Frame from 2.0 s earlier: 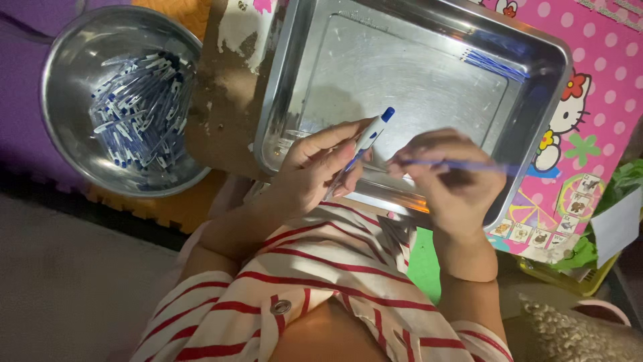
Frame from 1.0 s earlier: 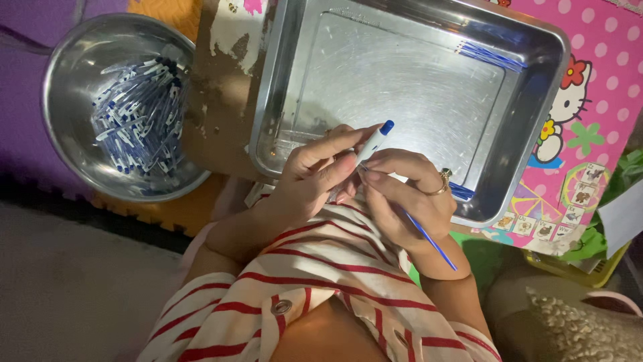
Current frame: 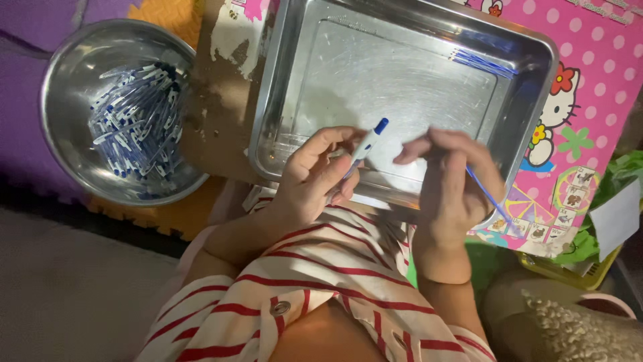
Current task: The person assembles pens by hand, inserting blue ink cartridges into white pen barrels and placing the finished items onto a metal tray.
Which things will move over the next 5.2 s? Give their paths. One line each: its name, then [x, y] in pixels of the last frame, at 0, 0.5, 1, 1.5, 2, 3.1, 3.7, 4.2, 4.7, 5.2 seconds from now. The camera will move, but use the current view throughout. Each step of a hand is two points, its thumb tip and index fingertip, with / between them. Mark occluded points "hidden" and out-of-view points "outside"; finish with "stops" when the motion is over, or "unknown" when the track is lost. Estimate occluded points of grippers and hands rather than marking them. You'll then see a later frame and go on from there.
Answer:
thin blue ink refill: [484, 191] [459, 160] [486, 160] [454, 184] [531, 140] [482, 206] [416, 141] [424, 129] [431, 125] [444, 122]
white and clear pen barrel: [362, 153] [377, 168] [375, 174] [366, 166] [333, 144] [304, 136] [346, 152] [344, 112] [302, 80] [209, 60]
blue pen plunger: [382, 125] [403, 151] [419, 151] [395, 149] [495, 96] [447, 188] hidden hidden hidden hidden
thin blue ink refill: hidden hidden hidden hidden hidden hidden hidden [358, 110] [369, 97] [378, 87]
left hand: [346, 160]/[363, 134] [360, 170]/[372, 162] [359, 177]/[372, 169] [352, 165]/[371, 153] [320, 145]/[339, 133] [291, 135]/[306, 116] [338, 158]/[344, 142] [264, 138]/[334, 104] [281, 75]/[287, 61] [180, 57]/[169, 35]
right hand: [460, 158]/[433, 140] [407, 144]/[406, 137] [446, 136]/[440, 125] [403, 160]/[408, 151] [510, 104]/[510, 99] [460, 179]/[454, 160] [370, 138]/[371, 124] [387, 109]/[374, 103] [395, 106]/[392, 99] [411, 99]/[407, 93]

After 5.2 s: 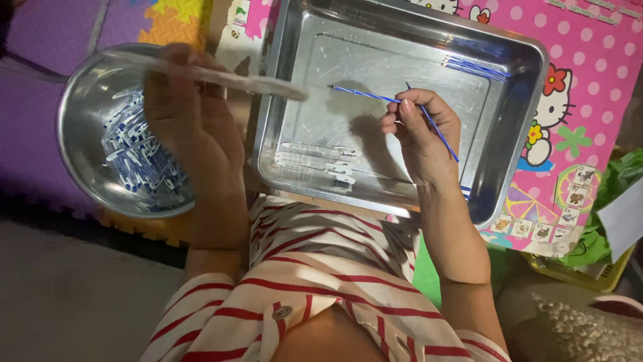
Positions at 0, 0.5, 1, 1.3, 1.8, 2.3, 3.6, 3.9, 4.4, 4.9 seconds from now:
thin blue ink refill: [434, 126] [424, 136] [442, 179] [421, 170] [392, 158] [365, 147] [527, 89] [514, 93] [472, 124] [448, 191]
white and clear pen barrel: [211, 76] [279, 98] [333, 126] [338, 24] [325, 43] [312, 114] [311, 145] [311, 145] hidden hidden
thin blue ink refill: [370, 96] [356, 107] [398, 136] [472, 57] [459, 55] hidden hidden hidden hidden hidden
white and clear pen barrel: hidden hidden hidden hidden hidden hidden hidden [79, 109] [343, 132] [348, 156]
blue pen plunger: hidden hidden hidden hidden hidden hidden hidden hidden [360, 89] [365, 122]
left hand: [186, 75]/[175, 56] [316, 103]/[315, 91] [339, 137]/[336, 137] [332, 31]/[327, 38] [339, 6]/[353, 14] [184, 108]/[173, 110] [176, 140]/[172, 137] [93, 120]/[96, 112] [324, 154]/[344, 115] [333, 168]/[354, 142]
right hand: [401, 105]/[398, 100] [385, 115]/[386, 109] [416, 142]/[416, 134] [501, 71]/[502, 65] [464, 68]/[460, 60] [349, 131]/[343, 120] [482, 83]/[480, 74] [471, 89]/[478, 85] [428, 117]/[447, 114] [389, 182]/[408, 183]

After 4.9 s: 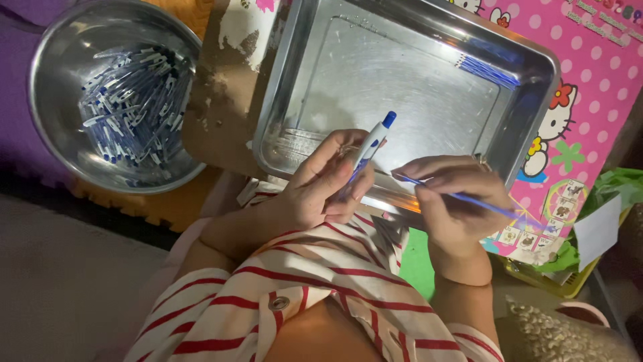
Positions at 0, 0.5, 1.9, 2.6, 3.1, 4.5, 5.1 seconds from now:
thin blue ink refill: [470, 200] [434, 212] [492, 220] [468, 167] [511, 195] [458, 180] [431, 148]
white and clear pen barrel: [366, 153] [372, 160] [374, 156] [390, 174] [371, 148] [384, 178] [342, 117]
blue pen plunger: [389, 119] [395, 130] [396, 128] [422, 153] [440, 167] hidden hidden
left hand: [349, 163]/[373, 138] [354, 170]/[377, 145] [355, 169]/[372, 145] [368, 180]/[391, 167] [366, 178]/[385, 165] [375, 171]/[385, 164] [352, 120]/[361, 107]
right hand: [409, 185]/[428, 188] [377, 187]/[393, 189] [464, 178]/[455, 143] [416, 155]/[424, 142] [475, 160]/[475, 154] [414, 172]/[426, 138] [386, 143]/[384, 130]

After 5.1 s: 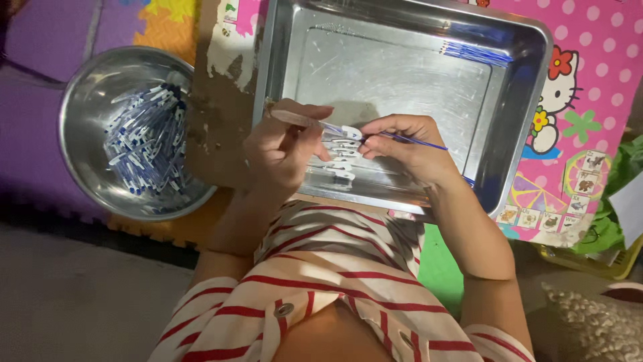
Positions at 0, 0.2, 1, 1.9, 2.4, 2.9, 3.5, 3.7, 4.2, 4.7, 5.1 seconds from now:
thin blue ink refill: [414, 141] [413, 143] [419, 147] [426, 127] [430, 114] [395, 129] [347, 148] [348, 150] [419, 88] [374, 164] [400, 143]
white and clear pen barrel: [316, 125] [297, 117] [284, 122] [337, 9] [350, 37] [342, 85] [296, 131] [299, 132] [299, 132] hidden hidden
thin blue ink refill: [337, 131] [353, 136] [351, 127] [475, 44] hidden hidden hidden hidden hidden hidden hidden
white and clear pen barrel: hidden hidden hidden hidden hidden hidden hidden hidden [148, 137] [288, 133] [319, 119]
left hand: [317, 127]/[325, 113] [292, 114]/[301, 100] [321, 125]/[322, 116] [314, 13]/[321, 16] [355, 24]/[368, 31] [326, 43]/[334, 49] [151, 122]/[147, 118] [190, 150]/[182, 146] [113, 121]/[117, 115] [229, 122]/[216, 78] [334, 128]/[338, 117]
right hand: [369, 143]/[366, 130] [368, 142]/[366, 133] [372, 131]/[373, 125] [506, 61]/[504, 46] [383, 88]/[382, 66] [384, 108]/[382, 108] [330, 144]/[323, 127] [329, 141]/[322, 122] [388, 80]/[386, 83] [350, 160]/[346, 127] [365, 139]/[376, 114]

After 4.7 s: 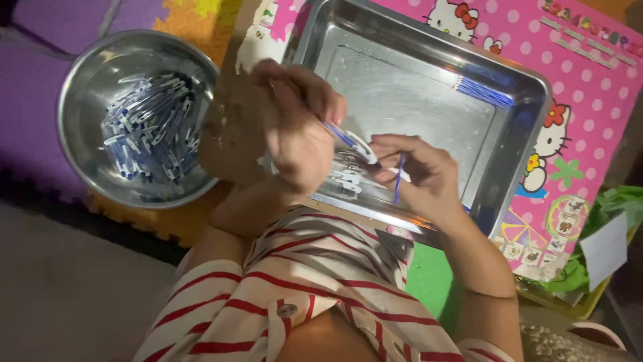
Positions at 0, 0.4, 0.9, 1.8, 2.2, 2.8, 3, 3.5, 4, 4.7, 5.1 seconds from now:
thin blue ink refill: [399, 178] [423, 162] [441, 177] [477, 148] [493, 163] [448, 215] [443, 220] [453, 239] [438, 255] [473, 190] [483, 194]
white and clear pen barrel: [342, 136] [353, 129] [379, 184] [376, 174] [382, 181] [383, 172] [383, 171] [379, 172] [377, 170] [396, 190] [397, 191]
blue pen plunger: hidden [411, 150] [407, 148] [402, 145] [409, 155] [404, 144] [400, 146] [387, 152] [382, 152] [422, 173] [425, 171]
left hand: [292, 117]/[285, 76] [368, 140]/[373, 129] [371, 179]/[388, 161] [370, 166]/[392, 151] [373, 174]/[397, 164] [374, 171]/[397, 151] [372, 173]/[394, 152] [365, 181]/[384, 152] [364, 184]/[379, 153] [383, 189]/[396, 173] [386, 188]/[399, 175]
right hand: [376, 171]/[378, 140] [391, 154]/[405, 132] [412, 159]/[407, 150] [441, 151]/[453, 147] [443, 168]/[459, 165] [397, 191]/[409, 195] [393, 188]/[400, 192] [395, 190]/[397, 192] [386, 196]/[390, 196] [432, 176]/[428, 159] [430, 168]/[426, 160]

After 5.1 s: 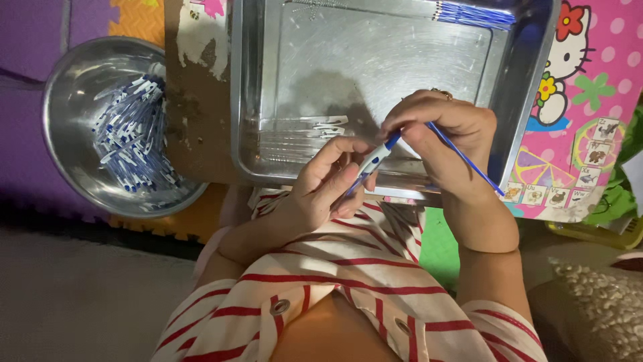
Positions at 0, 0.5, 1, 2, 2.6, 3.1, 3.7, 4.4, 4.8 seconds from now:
thin blue ink refill: [462, 156] [481, 154] [465, 153] hidden [436, 173] [425, 111] [445, 93] [456, 92] [405, 139]
white and clear pen barrel: [370, 166] [373, 169] [346, 141] [351, 132] [370, 141] [316, 106] [278, 87] [290, 63] [290, 55]
blue pen plunger: [394, 139] [405, 140] [384, 146] [454, 156] hidden hidden hidden hidden hidden
thin blue ink refill: hidden hidden hidden hidden hidden [337, 104] [361, 76] [369, 68] [364, 91]
left hand: [354, 167]/[371, 147] [357, 171]/[374, 154] [361, 171]/[365, 156] [345, 131]/[364, 110] [354, 154]/[362, 132] [318, 118]/[325, 98] [265, 92]/[273, 62] [329, 81]/[316, 51] [326, 79]/[328, 79]
right hand: [392, 137]/[390, 126] [424, 120]/[417, 115] [406, 128]/[406, 119] [466, 152]/[467, 138] [382, 146]/[393, 109] [371, 102]/[362, 97] [397, 72]/[390, 64] [412, 60]/[407, 52] [382, 95]/[381, 90]

